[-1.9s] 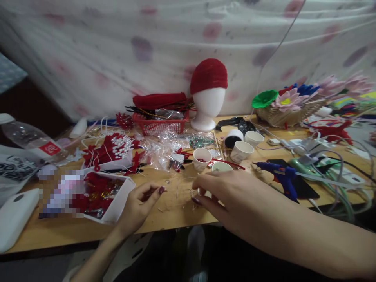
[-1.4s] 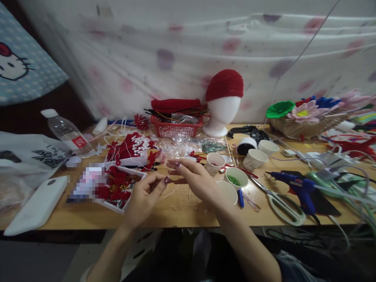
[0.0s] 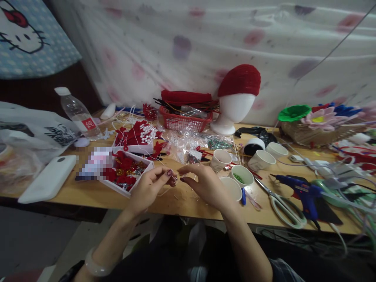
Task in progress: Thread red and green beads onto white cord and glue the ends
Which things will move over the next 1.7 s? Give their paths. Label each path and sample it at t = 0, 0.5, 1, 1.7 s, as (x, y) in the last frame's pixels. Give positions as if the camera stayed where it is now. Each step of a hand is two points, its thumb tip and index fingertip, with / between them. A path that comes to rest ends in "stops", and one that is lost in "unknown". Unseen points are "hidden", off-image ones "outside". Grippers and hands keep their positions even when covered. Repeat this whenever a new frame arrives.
thin white cord: (173, 185) (175, 185) (177, 185) (183, 183)
left hand: (172, 171)/(175, 177) (174, 169)/(177, 173) (168, 168)/(167, 175) (188, 179)/(194, 180)
right hand: (184, 177)/(177, 171) (186, 180)/(183, 173) (198, 179)/(196, 183) (190, 180)/(189, 185)

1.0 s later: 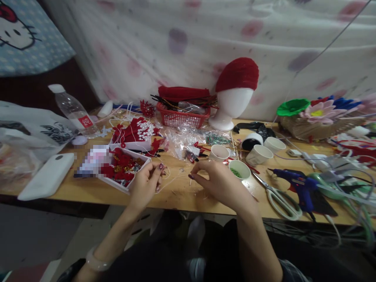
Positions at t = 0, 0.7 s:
left hand: (165, 164)/(164, 170) (184, 174)/(191, 175)

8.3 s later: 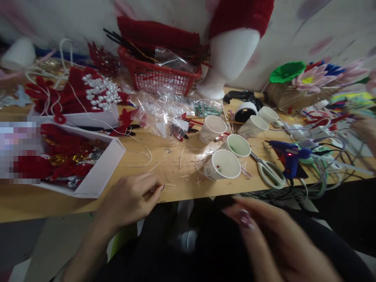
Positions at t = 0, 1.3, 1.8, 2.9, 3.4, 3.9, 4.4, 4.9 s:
thin white cord: (154, 166) (152, 168) (156, 165) (177, 158) (185, 167) (181, 147) (177, 167) (184, 166)
left hand: (158, 184)/(158, 192) (160, 186)/(158, 192) (162, 177)/(164, 182) (170, 160)/(164, 169) (181, 169)/(167, 180) (158, 157)/(148, 167) (168, 170)/(167, 176) (176, 168)/(171, 177)
right hand: (224, 213)/(220, 195) (182, 218)/(175, 205) (172, 189)/(162, 192) (194, 148)/(195, 164) (196, 165)/(206, 177) (258, 150)/(242, 170) (196, 154)/(187, 154) (203, 161)/(202, 162)

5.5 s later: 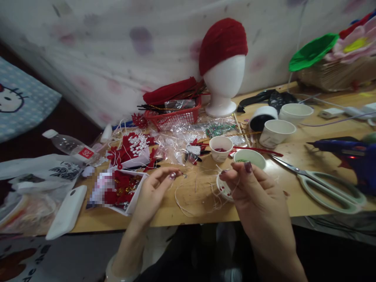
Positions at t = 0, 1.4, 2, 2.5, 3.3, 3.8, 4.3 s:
thin white cord: (194, 211) (191, 197) (193, 176) (189, 172) (206, 198) (205, 195) (201, 196)
left hand: (174, 175)/(177, 172) (164, 168)/(163, 170) (61, 114)/(71, 115) (101, 115)/(108, 116) (208, 202)/(204, 195) (198, 193)/(202, 202) (190, 189)/(195, 196)
right hand: (244, 163)/(234, 165) (242, 171)/(238, 188) outside/(364, 191) (368, 166)/(325, 169) (214, 193)/(207, 175) (209, 202)/(200, 186) (209, 204)/(200, 204)

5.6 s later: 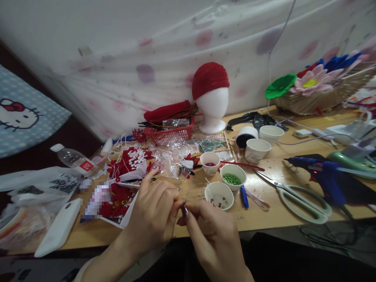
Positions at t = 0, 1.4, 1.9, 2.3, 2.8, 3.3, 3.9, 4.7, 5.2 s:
thin white cord: (182, 202) (151, 202) (161, 200) (161, 193) (165, 197) stops
left hand: (175, 198)/(179, 205) (125, 200)/(128, 214) unknown
right hand: (189, 212)/(181, 219) (174, 203)/(170, 202) (173, 204)/(168, 204) (173, 204)/(168, 206) (177, 201)/(174, 207) (176, 200)/(173, 208) (174, 201)/(172, 209) (170, 208)/(167, 216) (170, 208)/(166, 214)

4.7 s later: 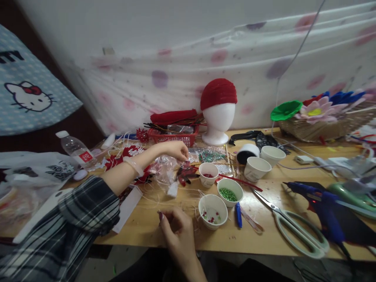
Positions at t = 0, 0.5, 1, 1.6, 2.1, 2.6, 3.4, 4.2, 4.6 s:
crumpled clear plastic bag: (166, 168) (170, 169) (167, 173) (165, 172) (168, 174) (165, 177) (174, 173) (183, 173) (172, 176)
left hand: (187, 161)/(186, 163) (166, 181)/(167, 177) (167, 177)/(167, 180) (170, 158)/(178, 157) (169, 171)/(172, 170) (170, 170)/(175, 178) (176, 186)/(172, 183) (181, 173)/(181, 175) (180, 166)/(178, 169)
right hand: (162, 214)/(157, 221) (161, 213)/(157, 220) (161, 214)/(156, 219) (161, 214)/(158, 222) (166, 209)/(161, 214) (166, 210)/(161, 215) (166, 211)/(161, 215) (166, 210)/(161, 214) (164, 209)/(158, 212)

